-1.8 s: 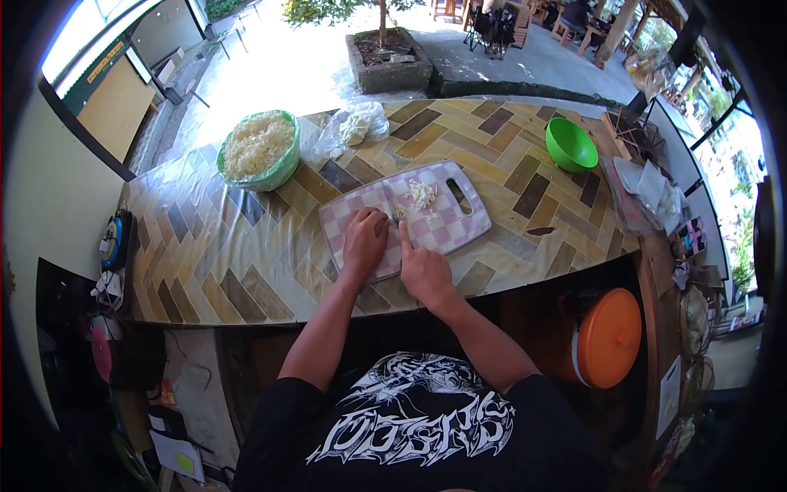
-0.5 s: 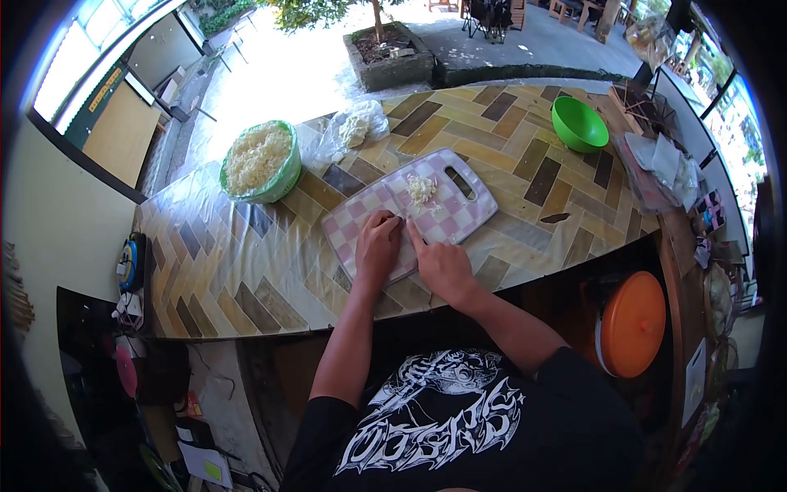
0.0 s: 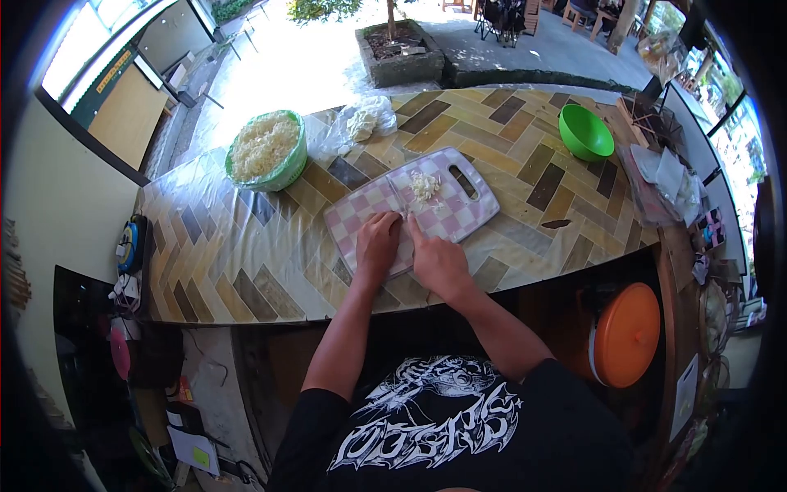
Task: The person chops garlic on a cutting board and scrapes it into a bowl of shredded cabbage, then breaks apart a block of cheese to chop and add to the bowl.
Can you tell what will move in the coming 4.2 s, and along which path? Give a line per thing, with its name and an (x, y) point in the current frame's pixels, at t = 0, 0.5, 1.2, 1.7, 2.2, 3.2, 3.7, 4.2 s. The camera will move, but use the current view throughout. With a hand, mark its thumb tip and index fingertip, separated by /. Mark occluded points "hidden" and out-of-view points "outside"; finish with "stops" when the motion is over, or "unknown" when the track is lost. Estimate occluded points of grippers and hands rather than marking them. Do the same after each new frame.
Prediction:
kitchen knife: (405, 210) (404, 211) (403, 216) (401, 212) (401, 212) (399, 219) (397, 230) (438, 216)
left hand: (400, 222)/(400, 218) (399, 223)/(398, 218) (399, 224)/(398, 219) (398, 225)/(395, 221) (396, 224)/(392, 219) (396, 222)/(391, 218) (357, 240)/(344, 225) (357, 259)/(332, 235)
right hand: (423, 251)/(416, 215) (422, 252)/(417, 215) (416, 262)/(414, 229) (413, 256)/(415, 224) (412, 254)/(414, 222) (412, 264)/(411, 229) (421, 263)/(413, 234) (465, 237)/(459, 220)

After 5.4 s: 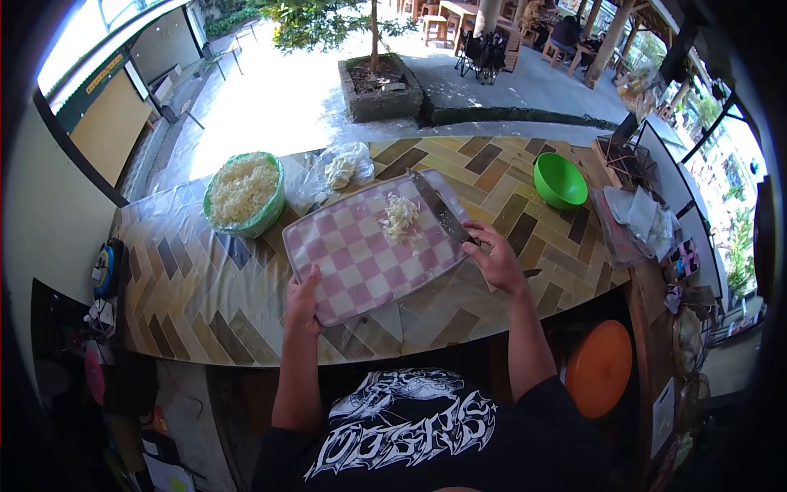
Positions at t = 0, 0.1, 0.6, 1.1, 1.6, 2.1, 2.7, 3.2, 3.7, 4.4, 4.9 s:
kitchen knife: (443, 214) (432, 197) (270, 119) (232, 98) (246, 150) (240, 121) (265, 135) (250, 121) (257, 121) (426, 185) (431, 232)
pink checkered cutting board: (375, 247) (360, 232) (219, 174) (193, 149) (198, 149) (195, 144) (194, 140) (196, 140) (190, 135) (366, 208) (394, 247)
pile of chopped garlic: (400, 218) (381, 200) (236, 140) (219, 123) (239, 168) hidden hidden hidden hidden hidden hidden
left hand: (317, 266)/(322, 260) (292, 252)/(299, 247) (174, 207)/(183, 204) (151, 177)/(157, 175) (158, 177)/(162, 176) (158, 175)/(161, 173) (155, 179)/(157, 176) (159, 173)/(162, 172) (153, 171)/(157, 169) (302, 214)/(301, 208) (336, 252)/(309, 239)
right hand: (464, 247)/(464, 238) (456, 232)/(455, 223) (304, 138)/(304, 131) (261, 98)/(257, 92) (278, 145)/(273, 141) (274, 121)/(269, 116) (298, 140)/(292, 134) (283, 128)/(279, 121) (292, 130)/(288, 123) (449, 213)/(450, 202) (454, 254)/(458, 245)

